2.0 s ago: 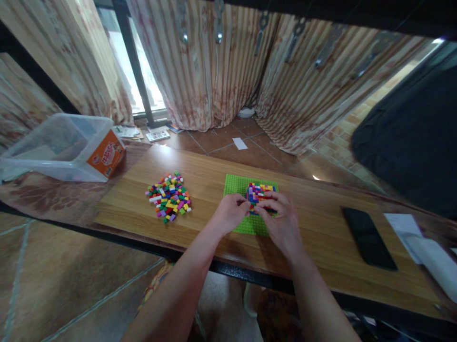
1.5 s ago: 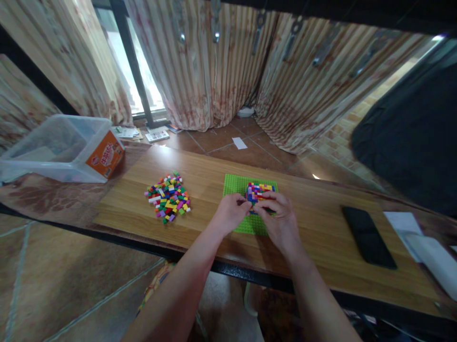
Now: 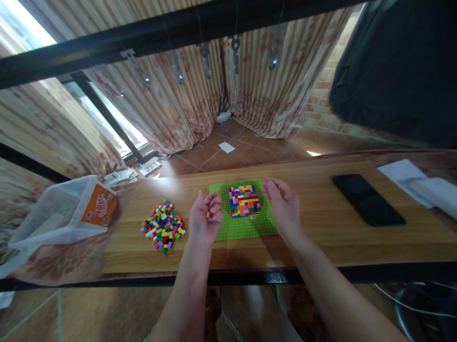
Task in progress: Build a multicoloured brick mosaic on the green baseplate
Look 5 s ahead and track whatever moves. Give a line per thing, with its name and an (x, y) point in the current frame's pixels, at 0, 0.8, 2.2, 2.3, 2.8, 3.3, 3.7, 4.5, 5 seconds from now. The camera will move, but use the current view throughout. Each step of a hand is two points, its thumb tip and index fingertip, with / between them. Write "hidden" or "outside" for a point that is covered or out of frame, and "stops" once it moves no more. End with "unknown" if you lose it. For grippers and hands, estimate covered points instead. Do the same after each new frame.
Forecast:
small yellow brick: (208, 215) (218, 218) hidden hidden hidden hidden hidden hidden hidden
small pink brick: (211, 219) (221, 224) hidden hidden hidden hidden hidden hidden hidden
left hand: (206, 192)/(218, 194) (207, 192)/(231, 192) (228, 202)/(230, 205) (229, 203)/(229, 206) (241, 211)/(233, 206) (243, 208)/(231, 204) stops
right hand: (268, 183)/(261, 182) (231, 207)/(230, 207) (241, 212)/(237, 213) (240, 212)/(237, 213) (239, 210)/(237, 209) (282, 189)/(275, 185) (343, 192)/(386, 191) (339, 191)/(374, 190) (363, 191)/(390, 189)

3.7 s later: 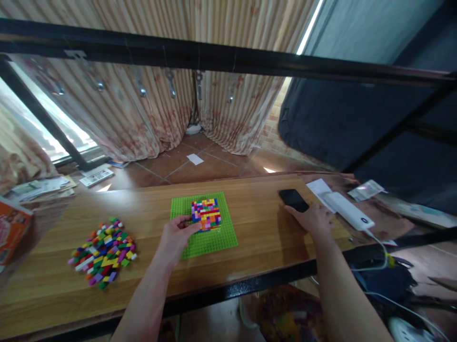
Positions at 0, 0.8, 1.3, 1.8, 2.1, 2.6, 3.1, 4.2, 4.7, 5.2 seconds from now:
magenta brick: hidden hidden hidden hidden hidden (184, 225) hidden (192, 213) stops
left hand: (205, 222)/(194, 219) (207, 222)/(195, 219) (205, 220)/(194, 219) (193, 214)/(188, 218) (174, 210)/(184, 208) (167, 208)/(187, 201) (164, 207)/(185, 202) (196, 216)/(193, 221) (195, 216)/(196, 223) (193, 214)/(196, 214)
right hand: (286, 204)/(312, 203) (283, 204)/(305, 202) (298, 203)/(314, 201) (310, 196)/(333, 196) (278, 191)/(280, 187) (184, 228)/(180, 228) (181, 223)/(176, 225) (197, 211)/(190, 219) (196, 213)/(192, 219) (200, 213)/(195, 212)

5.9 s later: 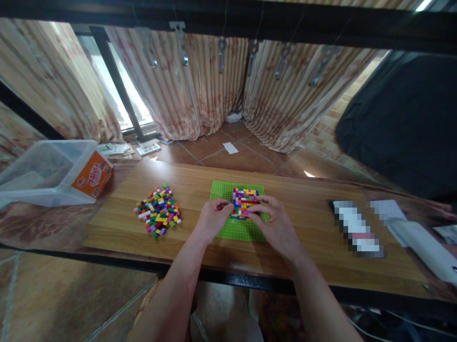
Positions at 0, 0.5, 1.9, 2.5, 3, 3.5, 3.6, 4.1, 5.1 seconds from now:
small yellow brick: hidden hidden hidden hidden (261, 209) (251, 213) (251, 213) (256, 213) hidden
left hand: (233, 205)/(233, 209) (242, 210)/(233, 207) (213, 182)/(236, 189) (221, 194)/(224, 196) (229, 199)/(226, 202) (233, 201)/(230, 205) (233, 201)/(229, 206) (232, 202)/(230, 206) (230, 199)/(230, 204)
right hand: (249, 213)/(247, 212) (246, 211)/(244, 211) (225, 216)/(219, 217) (261, 204)/(252, 200) (263, 211)/(259, 211) (254, 213)/(248, 214) (254, 213)/(247, 214) (257, 212)/(255, 214) (249, 208)/(257, 214)

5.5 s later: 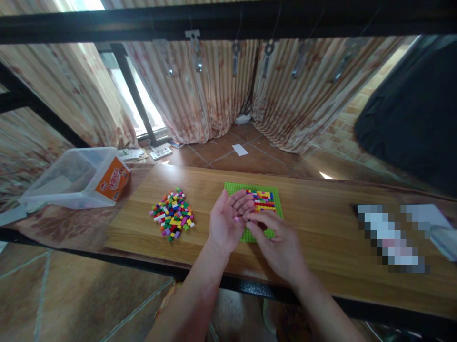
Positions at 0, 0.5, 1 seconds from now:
left hand: (226, 190)/(244, 193) (239, 192)/(256, 197) (255, 200)/(266, 202)
right hand: (251, 223)/(245, 222) (245, 226)/(241, 230) (253, 229)/(246, 233)

